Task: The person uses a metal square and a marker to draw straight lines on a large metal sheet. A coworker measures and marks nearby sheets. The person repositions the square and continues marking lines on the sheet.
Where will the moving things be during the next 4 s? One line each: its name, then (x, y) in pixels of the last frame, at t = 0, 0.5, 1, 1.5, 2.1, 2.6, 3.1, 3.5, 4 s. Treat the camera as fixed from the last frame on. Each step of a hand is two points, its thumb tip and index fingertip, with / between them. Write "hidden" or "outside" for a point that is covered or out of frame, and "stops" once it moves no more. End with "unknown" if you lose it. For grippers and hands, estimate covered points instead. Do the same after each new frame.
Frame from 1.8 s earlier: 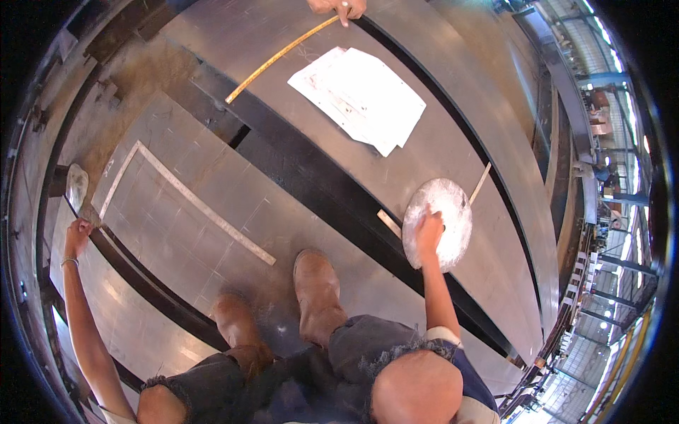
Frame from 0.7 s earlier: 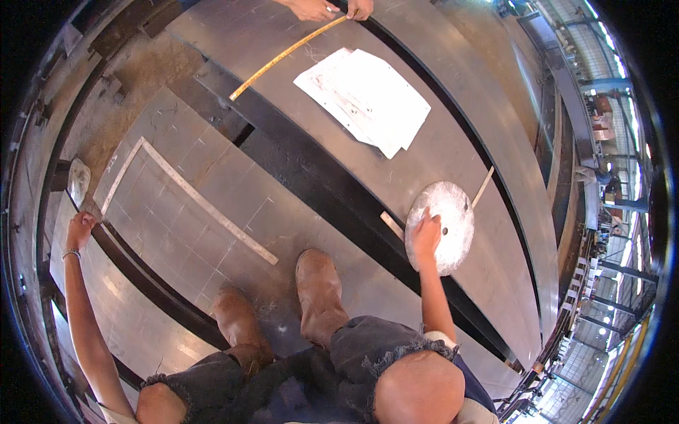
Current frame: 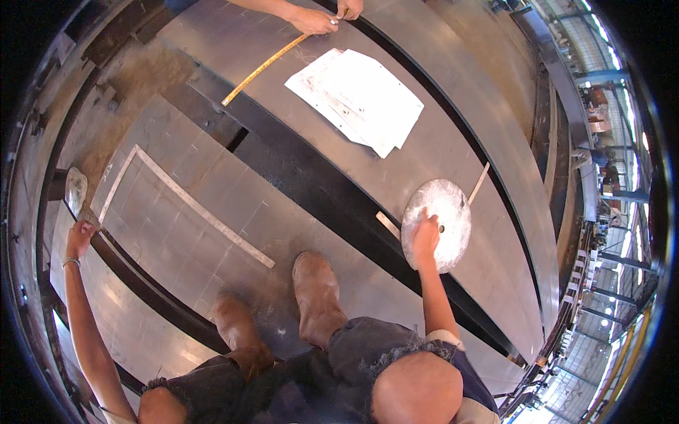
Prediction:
white chalk marker: (424, 212) (436, 212) (434, 209) (435, 215) (432, 186) (386, 187) (281, 238) (281, 257) (283, 253)
left hand: (89, 230)/(88, 230) (90, 230)/(90, 230) (93, 228)/(94, 228) (89, 232)/(88, 232) (87, 231)/(87, 230) (96, 225)/(91, 223) (120, 191)/(112, 177) (125, 186)/(120, 174) (127, 184)/(123, 177)
right hand: (421, 224)/(427, 209) (431, 220)/(439, 209) (425, 220)/(435, 208) (430, 216)/(437, 212) (427, 194)/(434, 186) (394, 196)/(395, 182) (271, 241)/(278, 232) (273, 263)/(283, 256) (274, 258)/(284, 251)

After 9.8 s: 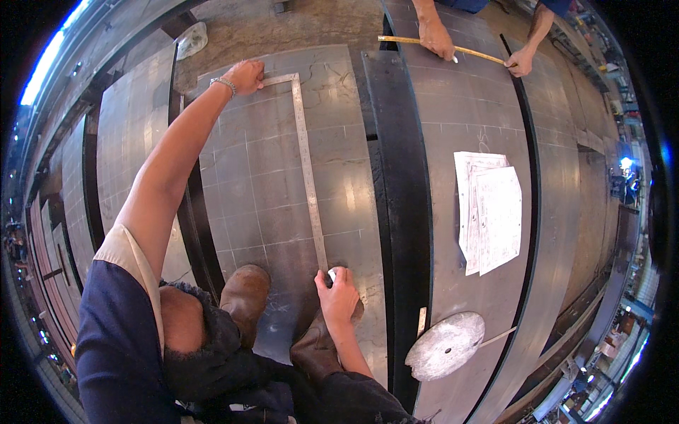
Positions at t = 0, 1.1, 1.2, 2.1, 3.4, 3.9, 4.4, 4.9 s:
L-shaped metal square: (303, 146) (305, 150) (305, 150) (309, 152) (303, 124) (309, 150) stops
white chalk marker: (332, 275) (332, 273) (333, 273) (340, 176) (308, 127) (333, 268) (350, 253) (333, 270)
left hand: (260, 86)/(257, 77) (300, 167)/(294, 123) (302, 168)/(295, 123) (306, 173)/(298, 125) (296, 168)/(297, 126) (307, 170)/(297, 125) (305, 169)/(295, 125) (236, 96)/(242, 78)
right hand: (320, 272)/(334, 273) (320, 270)/(334, 273) (321, 271)/(335, 272) (342, 181)/(345, 180) (308, 140)/(311, 136) (331, 281)/(337, 280) (344, 268)/(355, 248) (322, 275)/(336, 275)

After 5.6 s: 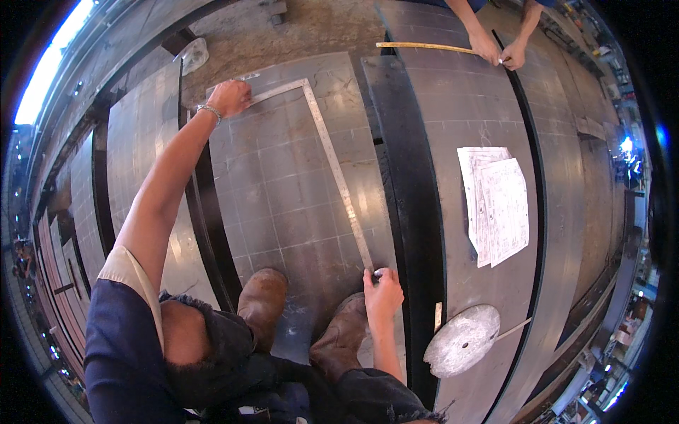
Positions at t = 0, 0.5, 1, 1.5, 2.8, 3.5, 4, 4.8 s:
L-shaped metal square: (329, 148) (337, 153) (349, 158) stops
left hand: (246, 103)/(242, 98) (270, 94)/(265, 89) (288, 96)/(281, 90) (286, 96)/(279, 89) (290, 99)/(288, 90) (293, 96)/(291, 87) (293, 96)/(291, 87) (339, 128)/(305, 85)

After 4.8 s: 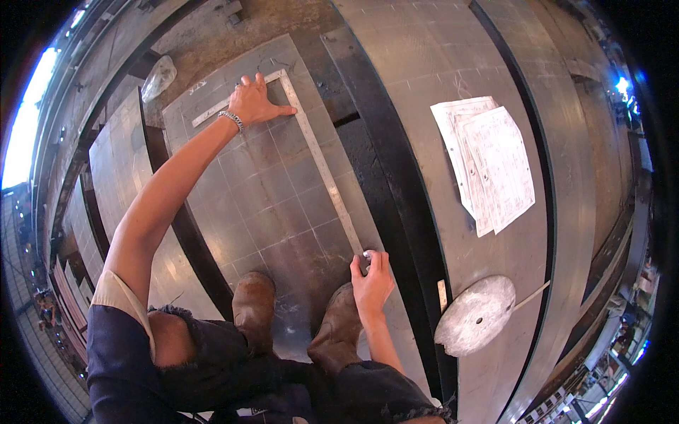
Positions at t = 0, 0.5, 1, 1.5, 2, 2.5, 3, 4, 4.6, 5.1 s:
white chalk marker: (366, 254) (366, 255) (366, 253) (367, 253) (369, 253) (367, 254) (367, 253) (368, 253) (332, 141) (324, 120)
left hand: (296, 114)/(255, 79) (293, 113)/(258, 74) (294, 113)/(259, 76) (294, 114)/(260, 79) (258, 89)/(252, 82) (255, 87)/(250, 83) (263, 89)/(249, 86) (298, 118)/(257, 98) (304, 121)/(263, 98) (304, 120)/(265, 93)
right hand: (357, 257)/(368, 255) (356, 257)/(367, 254) (356, 256)/(368, 254) (358, 256)/(369, 254) (357, 257)/(370, 255) (358, 257)/(370, 255) (357, 257)/(370, 255) (359, 257)/(370, 254) (338, 140)/(342, 144) (325, 128)/(330, 134)

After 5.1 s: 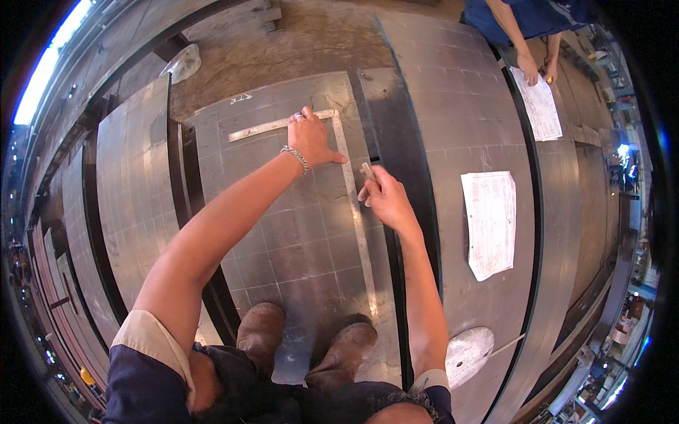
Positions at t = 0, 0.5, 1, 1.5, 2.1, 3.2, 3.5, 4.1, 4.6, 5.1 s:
L-shaped metal square: (349, 179) (349, 179) (347, 179) (351, 183) (352, 184) (328, 208) (302, 197) (298, 201) (298, 183) (334, 162)
white chalk marker: (367, 172) (358, 153) (349, 145) (375, 256) (399, 290) (353, 354) (349, 353) (339, 309) (342, 300) (365, 284)
left hand: (343, 163)/(308, 124) (344, 165)/(309, 126) (345, 164)/(309, 124) (345, 164)/(310, 128) (335, 146)/(309, 121) (242, 133)/(245, 106) (219, 124)/(219, 111) (200, 130)/(198, 122) (201, 130)/(204, 116) (253, 114)/(254, 95)
right hand: (368, 180)/(369, 185) (364, 160)/(368, 153) (353, 160)/(356, 154) (377, 273)/(378, 264) (392, 296)/(401, 288) (328, 360)/(327, 342) (324, 360)/(319, 343) (321, 314)/(337, 300) (326, 297)/(338, 286) (350, 277)/(362, 270)

